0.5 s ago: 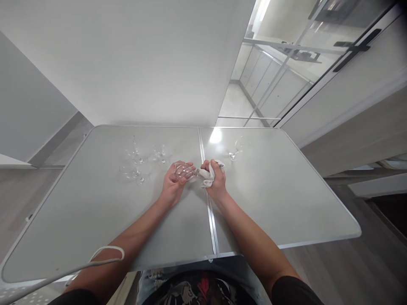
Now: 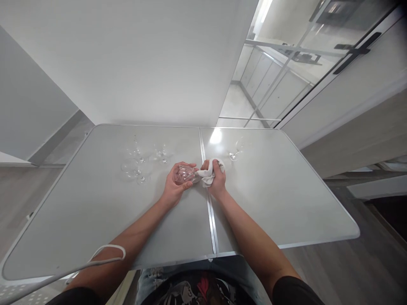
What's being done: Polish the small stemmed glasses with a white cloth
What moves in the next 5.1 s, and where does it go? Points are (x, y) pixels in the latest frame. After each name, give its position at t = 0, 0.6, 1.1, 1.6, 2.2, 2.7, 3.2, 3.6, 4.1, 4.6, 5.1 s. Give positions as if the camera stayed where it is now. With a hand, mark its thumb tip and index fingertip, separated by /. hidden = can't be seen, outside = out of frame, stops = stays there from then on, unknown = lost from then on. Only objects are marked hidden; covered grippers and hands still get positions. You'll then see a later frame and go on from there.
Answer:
white cloth: (209, 173) (210, 165) (213, 175) (215, 171) (256, 165) (248, 167) (247, 167) (248, 174) (230, 158) (196, 164) (194, 170)
small clear stemmed glass: (186, 174) (192, 179) (187, 179) (189, 176) (283, 148) (261, 151) (261, 147) (257, 150) stops
small clear stemmed glass: (162, 153) (162, 153) (162, 153) (162, 153) (162, 153) (162, 153) (162, 153) (162, 153) (164, 161) (191, 173) (194, 173)
left hand: (193, 183)/(188, 166) (197, 187)/(188, 168) (197, 185)/(185, 167) (197, 187)/(185, 165) (188, 175)/(190, 178) (187, 173)/(191, 178) (172, 167)/(169, 166) (172, 167)/(159, 159) (173, 163)/(167, 159) (193, 180)/(188, 170) (194, 181)/(190, 178)
right hand: (217, 158)/(212, 172) (213, 159)/(210, 150) (191, 189)/(189, 184) (195, 179)/(192, 176) (266, 156)/(262, 158) (253, 158)/(252, 160) (253, 159)/(258, 155) (248, 167)/(248, 169) (226, 158)/(224, 157) (204, 171)/(199, 167) (206, 182)/(186, 172)

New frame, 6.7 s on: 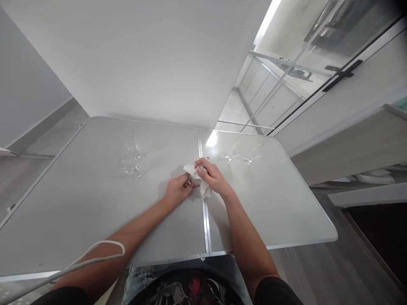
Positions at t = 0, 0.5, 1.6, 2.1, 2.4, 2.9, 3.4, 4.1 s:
white cloth: (198, 177) (194, 169) (196, 172) (193, 169) (204, 176) (212, 175) (191, 162) (184, 167)
small clear stemmed glass: (195, 175) (193, 171) (194, 178) (193, 174) (201, 181) (198, 187) (189, 177) (186, 164)
left hand: (194, 182)/(189, 183) (192, 180)/(189, 171) (196, 182)/(187, 189) (192, 181)/(188, 179) (198, 181)/(200, 187) (195, 182)/(200, 191) (190, 182)/(193, 182) (186, 177)/(185, 178)
right hand: (197, 169)/(195, 170) (195, 170)/(192, 166) (195, 179)/(193, 177) (194, 170)/(189, 169) (202, 167)/(198, 172) (223, 161)/(211, 162) (188, 173)/(181, 162) (185, 168)/(181, 167)

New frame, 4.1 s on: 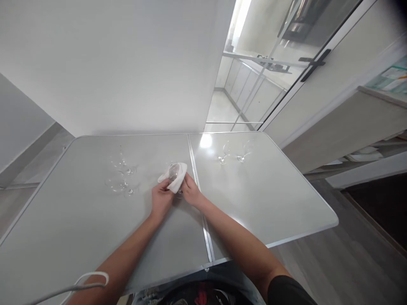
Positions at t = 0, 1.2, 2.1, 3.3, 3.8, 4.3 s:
white cloth: (176, 176) (183, 173) (180, 177) (179, 183) (172, 184) (172, 204)
small clear stemmed glass: (175, 175) (168, 179) (169, 182) (173, 182) (164, 177) (155, 175)
left hand: (179, 186)/(178, 188) (177, 187)/(165, 172) (182, 187)/(172, 171) (176, 186)/(174, 172) (167, 179)/(162, 169) (157, 176)/(149, 165)
right hand: (176, 177)/(173, 177) (188, 182)/(185, 182) (184, 186)/(179, 177) (188, 184)/(182, 175) (175, 185)/(173, 167) (174, 197)/(169, 201)

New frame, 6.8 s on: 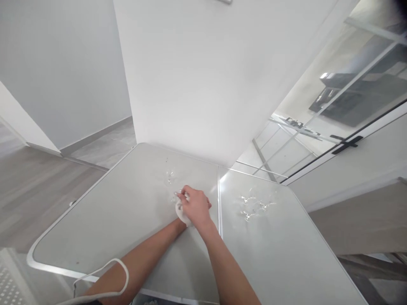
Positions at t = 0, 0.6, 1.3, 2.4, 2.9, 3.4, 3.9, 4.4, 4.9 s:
white cloth: (182, 212) (227, 214) (229, 215) (235, 231) (231, 221) (230, 221) (230, 227) (233, 225) (232, 224)
small clear stemmed glass: (174, 191) (208, 202) (200, 194) (227, 235) (224, 220) (223, 222) (224, 227) (225, 230) (225, 223)
left hand: (212, 201)/(213, 194) (214, 213)/(209, 207) (207, 199)/(202, 199) (224, 233)/(213, 240) (222, 226)/(221, 223) (222, 230)/(215, 232) (223, 232)/(212, 235) (222, 234)/(211, 235) (214, 226)/(221, 219)
right hand: (181, 194)/(182, 197) (230, 207)/(234, 203) (246, 214)/(239, 213) (235, 238)/(226, 221) (235, 218)/(231, 204) (231, 226)/(223, 213) (231, 218)/(224, 215) (231, 227)/(223, 229) (233, 212)/(230, 216)

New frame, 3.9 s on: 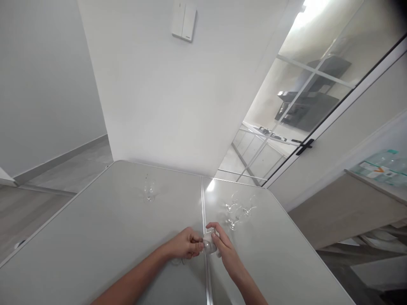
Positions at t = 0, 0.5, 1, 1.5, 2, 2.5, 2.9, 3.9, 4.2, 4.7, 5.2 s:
white cloth: (212, 241) (214, 239) (214, 238) (211, 241) (214, 238) (215, 243) (240, 227) (207, 222) (195, 223) (193, 236) (190, 250)
small clear stemmed glass: (207, 242) (208, 246) (209, 238) (204, 246) (208, 240) (210, 242) (202, 227) (202, 229) (198, 221) (194, 228) (189, 225)
left hand: (206, 248)/(196, 254) (204, 251)/(194, 254) (198, 243)/(205, 234) (202, 246)/(193, 249) (205, 242)/(193, 247) (208, 247)/(196, 254) (199, 228)/(203, 234) (204, 235)/(197, 242) (193, 231)/(190, 239) (196, 221)/(197, 214) (197, 223)/(193, 211)
right hand: (212, 231)/(206, 229) (212, 242)/(205, 245) (214, 224)/(212, 229) (213, 248)/(204, 239) (211, 231)/(207, 233) (217, 230)/(211, 234) (250, 226)/(245, 223) (204, 214)/(206, 210) (196, 222)/(195, 222) unknown

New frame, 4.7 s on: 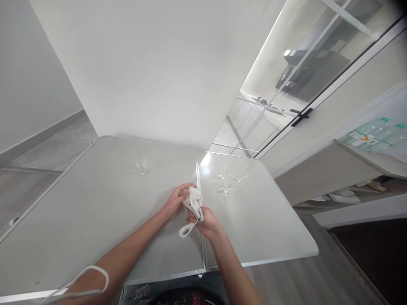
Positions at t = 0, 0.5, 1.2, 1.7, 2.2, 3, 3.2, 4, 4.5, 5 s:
white cloth: (188, 204) (186, 215) (189, 212) (185, 199) (184, 220) (208, 226) (202, 234) (243, 218) (244, 205) (245, 218)
small clear stemmed glass: (189, 197) (184, 195) (182, 196) (184, 193) (183, 198) (187, 197) (188, 199) (250, 194) (246, 184) (245, 186)
left hand: (190, 192)/(192, 185) (191, 193)/(187, 183) (190, 198)/(184, 183) (187, 190)/(186, 180) (183, 185)/(188, 180) (190, 193)/(189, 184) (192, 197)/(192, 186) (182, 187)/(185, 184) (175, 182)/(171, 177) (136, 176)/(126, 170)

